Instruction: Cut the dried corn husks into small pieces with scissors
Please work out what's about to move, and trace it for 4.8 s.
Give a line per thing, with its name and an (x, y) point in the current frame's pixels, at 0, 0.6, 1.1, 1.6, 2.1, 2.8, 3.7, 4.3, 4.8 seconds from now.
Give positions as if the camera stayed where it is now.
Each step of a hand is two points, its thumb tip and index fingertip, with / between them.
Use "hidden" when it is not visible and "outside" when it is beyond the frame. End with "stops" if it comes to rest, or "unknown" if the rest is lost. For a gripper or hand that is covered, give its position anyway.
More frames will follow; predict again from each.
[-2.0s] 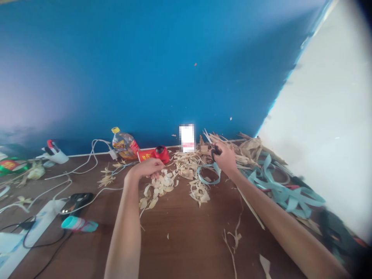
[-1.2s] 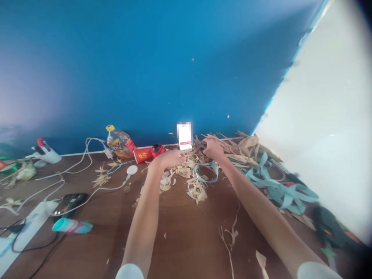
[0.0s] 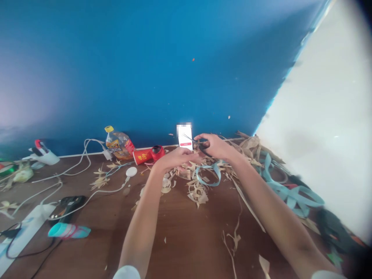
small dried corn husk piece: (195, 156) (192, 154) (192, 155) (193, 155) (195, 153) (193, 148) stops
left hand: (200, 156)/(198, 160) (195, 161)/(193, 162) (192, 161)/(193, 162) (190, 159)/(193, 161) (195, 160)/(197, 162) (195, 151)/(188, 150) (198, 148)/(192, 148) (196, 145)/(193, 145) (193, 146)/(189, 149)
right hand: (201, 152)/(195, 141) (197, 149)/(193, 139) (199, 154)/(190, 145) (201, 154)/(193, 142) (204, 152)/(192, 140) (192, 150)/(193, 138) (198, 146)/(197, 136) (197, 146)/(195, 133) (197, 151)/(194, 142)

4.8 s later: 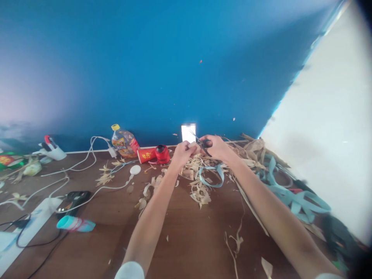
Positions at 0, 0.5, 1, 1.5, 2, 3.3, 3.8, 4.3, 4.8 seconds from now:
black-handled scissors: (201, 142) (214, 150) (215, 155) (211, 156) (209, 157) hidden hidden (216, 149) (214, 153)
left hand: (197, 146)/(193, 149) (191, 148)/(186, 152) (197, 155)/(193, 157) (198, 157)/(193, 158) (196, 149)/(191, 153) (196, 142)/(193, 145) (201, 147)/(197, 149) (201, 153)/(197, 155) (201, 157)/(195, 160)
right hand: (201, 151)/(198, 142) (219, 161)/(213, 153) (222, 163)/(215, 158) (222, 166)/(216, 169) (216, 167)/(215, 169) unknown

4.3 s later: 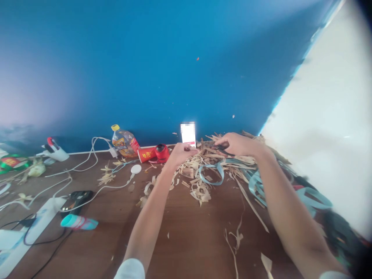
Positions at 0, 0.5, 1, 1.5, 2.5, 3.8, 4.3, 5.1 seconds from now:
black-handled scissors: (215, 146) (213, 151) (213, 154) (211, 154) (203, 140) (192, 145) (191, 143) (194, 140)
small dried corn husk piece: (195, 150) (196, 151) (197, 152) (196, 153) (190, 142) (187, 144) (187, 143) (191, 132)
left hand: (200, 151)/(196, 154) (200, 156)/(194, 158) (200, 157)/(190, 159) (199, 159)/(192, 161) (190, 136)/(191, 139) (182, 135)/(187, 138) (182, 133)/(187, 136) (187, 132)/(190, 127)
right hand: (221, 152)/(213, 149) (220, 159)/(214, 156) (221, 160)/(213, 159) (221, 161)/(212, 161) (211, 146)/(205, 145) (199, 153)/(196, 154) (198, 150)/(192, 148) (201, 146)/(193, 138)

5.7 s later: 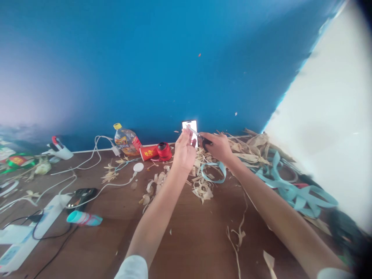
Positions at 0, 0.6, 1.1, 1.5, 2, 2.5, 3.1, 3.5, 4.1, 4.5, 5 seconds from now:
black-handled scissors: (201, 137) (201, 136) (199, 137) (194, 139) (192, 141) (197, 138) (200, 139) (203, 142) (203, 141) (205, 144) (206, 147)
small dried corn husk piece: (189, 129) (190, 137) (191, 135) (187, 138) (186, 139) (188, 136) (188, 137) (190, 141) (190, 141) (190, 143) (190, 146)
left hand: (185, 129)/(189, 129) (189, 131)/(189, 133) (189, 131)/(190, 134) (186, 131)/(184, 135) (184, 131)/(184, 136) (187, 131)/(186, 135) (189, 134)/(188, 137) (192, 141)/(190, 143) (190, 141)/(188, 143) (189, 144)/(187, 147) (191, 147)/(190, 150)
right hand: (205, 142)/(198, 136) (206, 143)/(200, 138) (204, 144)/(199, 140) (199, 146)/(194, 142) (197, 147)/(192, 144) (202, 145)/(197, 144) (207, 146)/(200, 145) (211, 147)/(203, 147) (212, 145)/(205, 144) (216, 146)/(206, 145) (216, 150)/(206, 150)

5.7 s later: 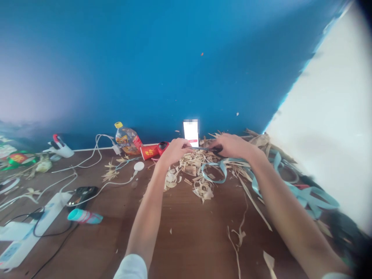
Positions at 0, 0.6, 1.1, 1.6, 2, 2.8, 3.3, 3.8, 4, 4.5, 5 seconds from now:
black-handled scissors: (206, 149) (206, 151) (209, 135) (207, 135) (205, 136) (195, 138) (194, 139) (192, 140) stops
small dried corn husk piece: (191, 148) (193, 151) (193, 141) (192, 137) (190, 135) (187, 138) (186, 137) stops
left hand: (194, 150)/(191, 152) (195, 154)/(192, 156) (194, 142)/(192, 144) (194, 137)/(195, 136) (194, 135)/(193, 132) (187, 130)/(185, 133) (183, 130)/(183, 132) stops
right hand: (220, 151)/(206, 150) (220, 152)/(207, 153) (216, 141)/(211, 138) (212, 142)/(208, 140) (211, 144)/(207, 142) (200, 146)/(197, 142) (199, 146)/(195, 142) stops

